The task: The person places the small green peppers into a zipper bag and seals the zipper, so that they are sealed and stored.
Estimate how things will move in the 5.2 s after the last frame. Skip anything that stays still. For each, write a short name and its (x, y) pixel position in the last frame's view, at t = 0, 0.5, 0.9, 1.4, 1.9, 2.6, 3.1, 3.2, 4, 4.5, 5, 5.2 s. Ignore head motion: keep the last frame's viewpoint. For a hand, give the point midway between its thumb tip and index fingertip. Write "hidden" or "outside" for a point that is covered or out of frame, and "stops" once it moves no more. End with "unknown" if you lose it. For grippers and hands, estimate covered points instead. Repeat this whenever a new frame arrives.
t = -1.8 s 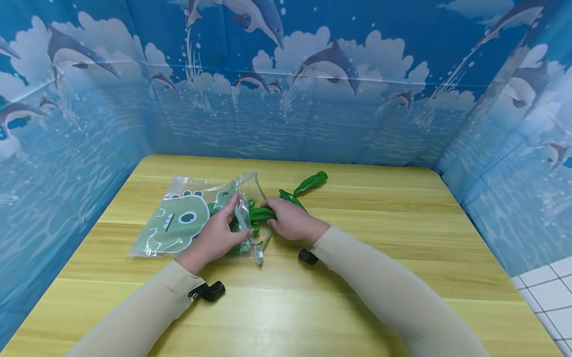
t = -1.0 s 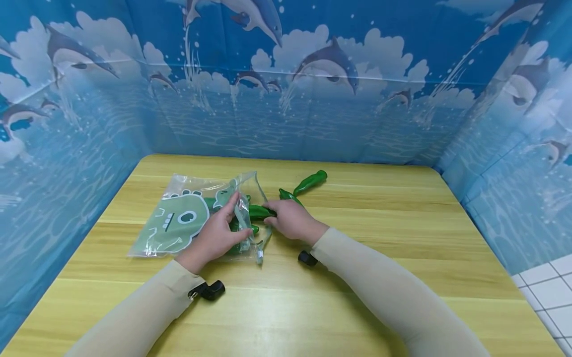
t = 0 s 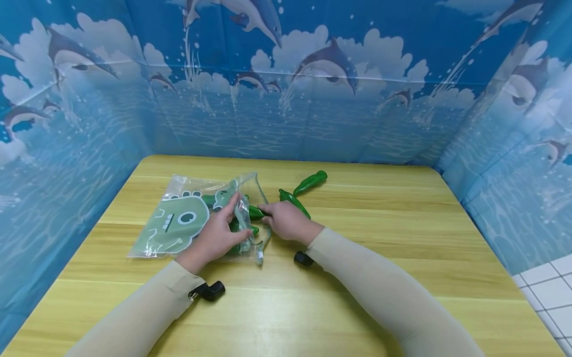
right hand: (267, 212) (264, 213) (262, 212) (261, 214) (261, 213) (258, 213) (260, 213) (261, 214) (284, 193) (293, 194) (297, 197) (298, 198)

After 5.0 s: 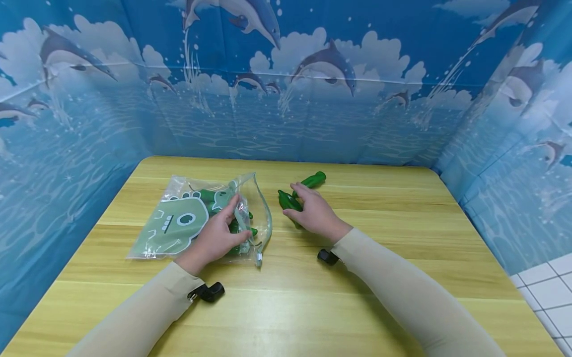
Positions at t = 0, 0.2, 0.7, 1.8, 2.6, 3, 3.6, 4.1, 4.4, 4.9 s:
right hand: (295, 197) (297, 199) (299, 203) (302, 209) stops

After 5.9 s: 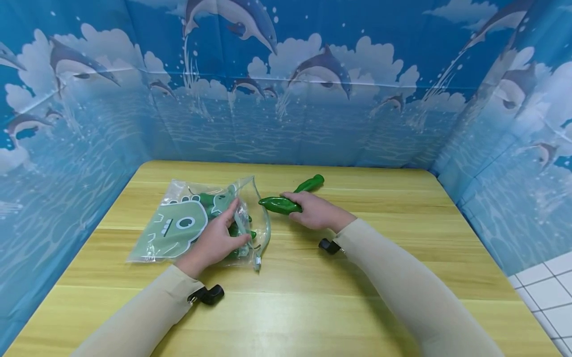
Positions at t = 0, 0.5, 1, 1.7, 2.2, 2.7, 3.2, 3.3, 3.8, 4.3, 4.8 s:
small green pepper: (280, 205) (269, 217) (260, 221) (255, 218) (255, 218) (253, 217) stops
right hand: (293, 204) (283, 215) (272, 219) (264, 220) (266, 218) (264, 219) (264, 217) (265, 216) (269, 216) stops

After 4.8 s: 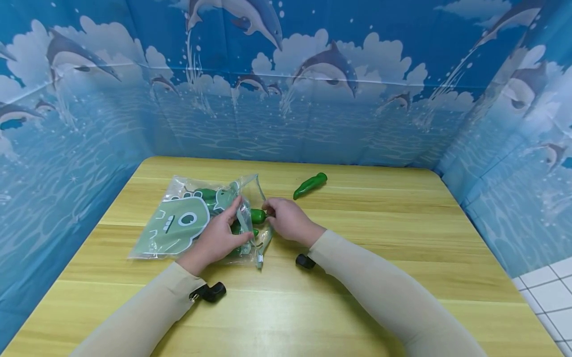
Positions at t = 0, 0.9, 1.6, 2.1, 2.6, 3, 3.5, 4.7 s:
right hand: (272, 215) (266, 216) (267, 218) (269, 220) (266, 219) (264, 218) (263, 217) (310, 181)

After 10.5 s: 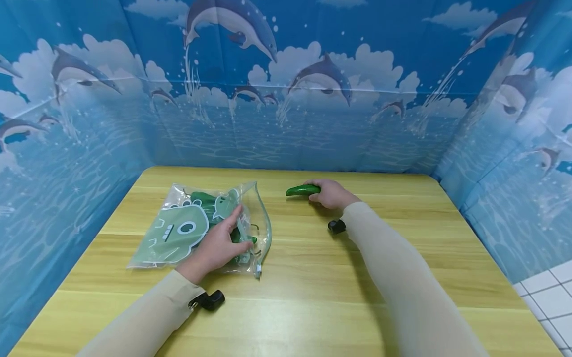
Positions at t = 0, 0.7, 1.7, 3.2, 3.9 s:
small green pepper: (304, 190) (294, 191) (278, 209) (257, 223) (254, 224)
right hand: (314, 191) (304, 192) (289, 213) (270, 224) (266, 226)

